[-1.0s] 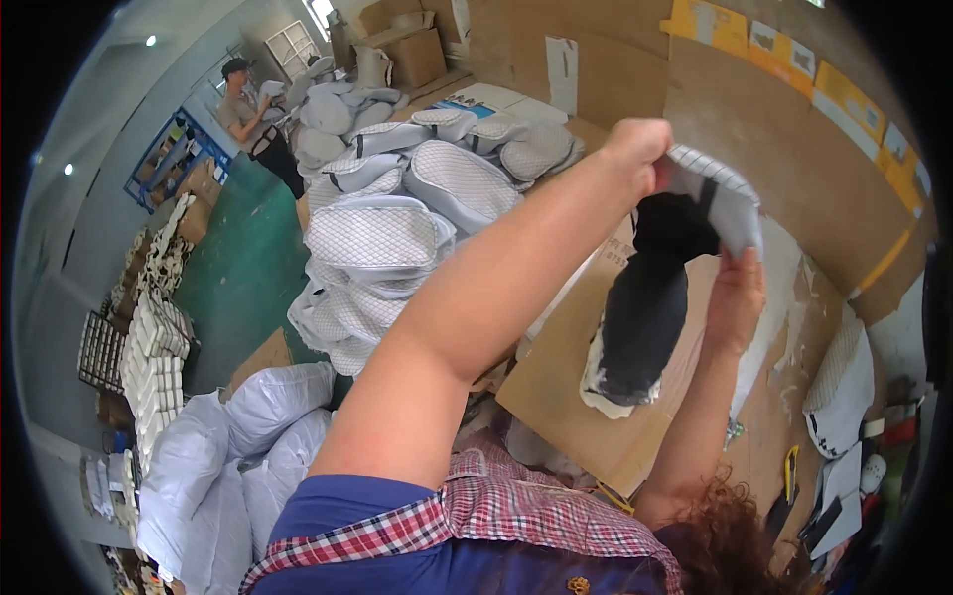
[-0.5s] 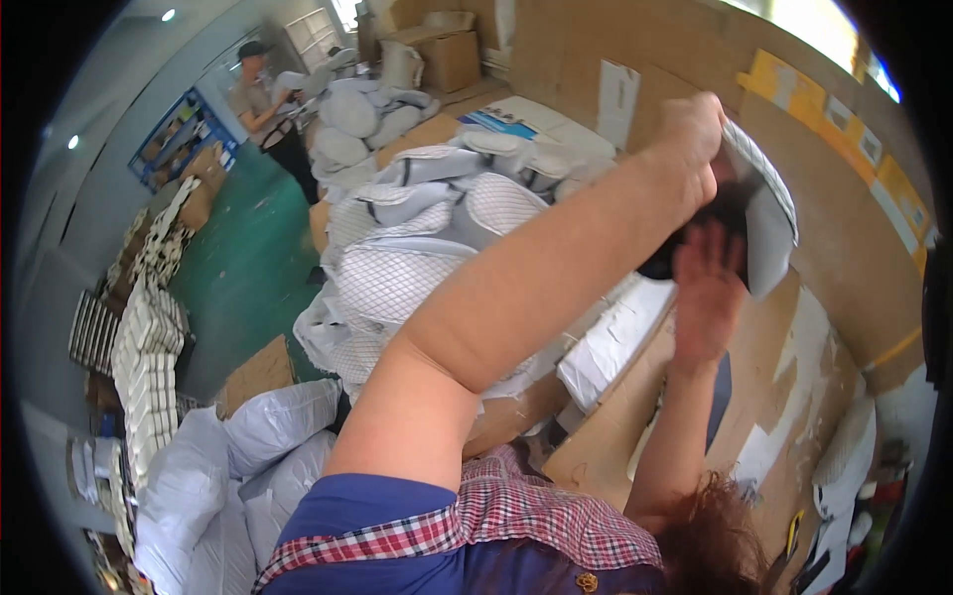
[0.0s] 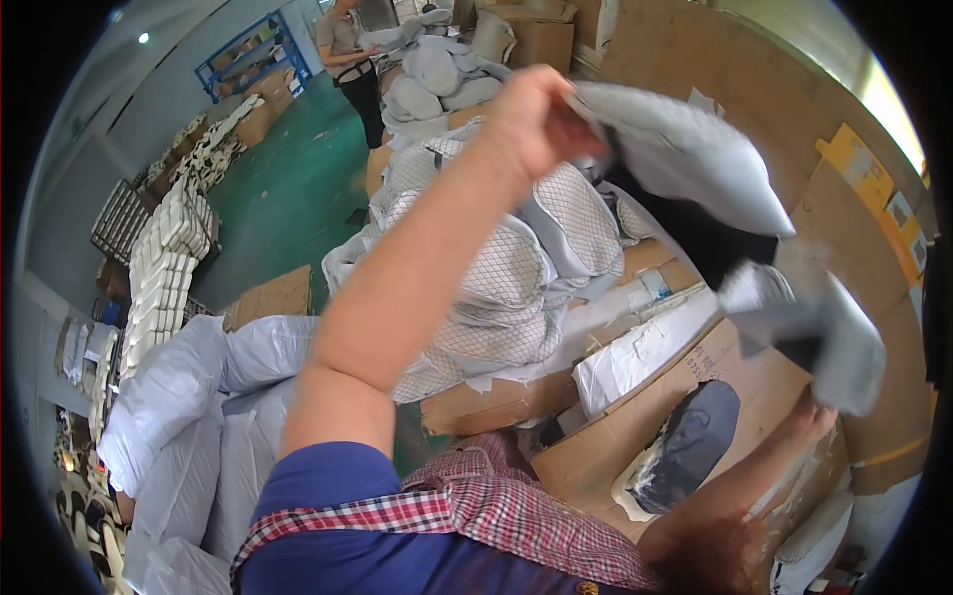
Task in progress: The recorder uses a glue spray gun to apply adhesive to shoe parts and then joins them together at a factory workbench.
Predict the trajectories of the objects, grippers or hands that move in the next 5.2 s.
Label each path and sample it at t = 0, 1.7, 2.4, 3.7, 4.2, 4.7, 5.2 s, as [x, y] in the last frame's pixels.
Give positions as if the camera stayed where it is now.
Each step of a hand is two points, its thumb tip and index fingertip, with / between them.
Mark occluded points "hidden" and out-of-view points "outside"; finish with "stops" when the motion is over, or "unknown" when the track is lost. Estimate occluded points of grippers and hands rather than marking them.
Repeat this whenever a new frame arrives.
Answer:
white quilted fabric shoe part: [722, 208] [728, 421] [678, 454] stops
metal glue spray gun: hidden [723, 546] [723, 546] outside outside outside outside
left hand: [570, 87]/[595, 93] [665, 403]/[675, 406] [610, 435]/[606, 417] [484, 454]/[490, 442] [460, 461]/[460, 457] [469, 457]/[471, 457] [608, 496]/[613, 488]
right hand: [846, 380]/[845, 355] [743, 470]/[739, 454] [691, 524]/[692, 528] outside outside outside outside

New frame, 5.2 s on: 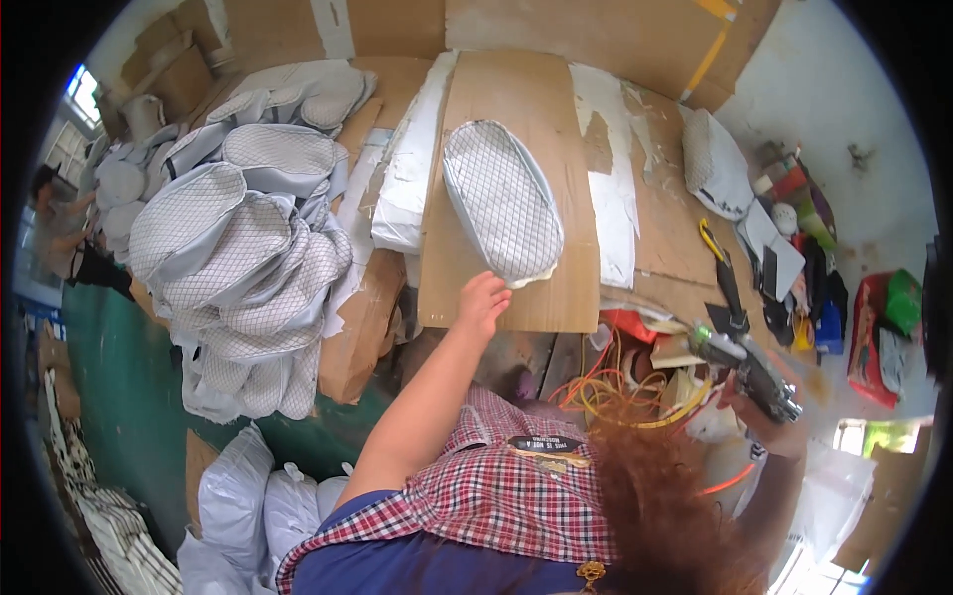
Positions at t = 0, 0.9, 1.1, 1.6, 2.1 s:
white quilted fabric shoe part: [502, 201] [482, 44] [411, 46] hidden hidden
metal glue spray gun: [749, 370] [674, 228] [658, 211] [619, 169] [654, 204]
left hand: [498, 281]/[496, 275] outside outside [189, 93]/[196, 92] [488, 183]/[477, 169]
right hand: [731, 403]/[737, 348] [664, 252]/[665, 244] [652, 236]/[654, 232] [617, 200]/[634, 179] [643, 224]/[663, 209]

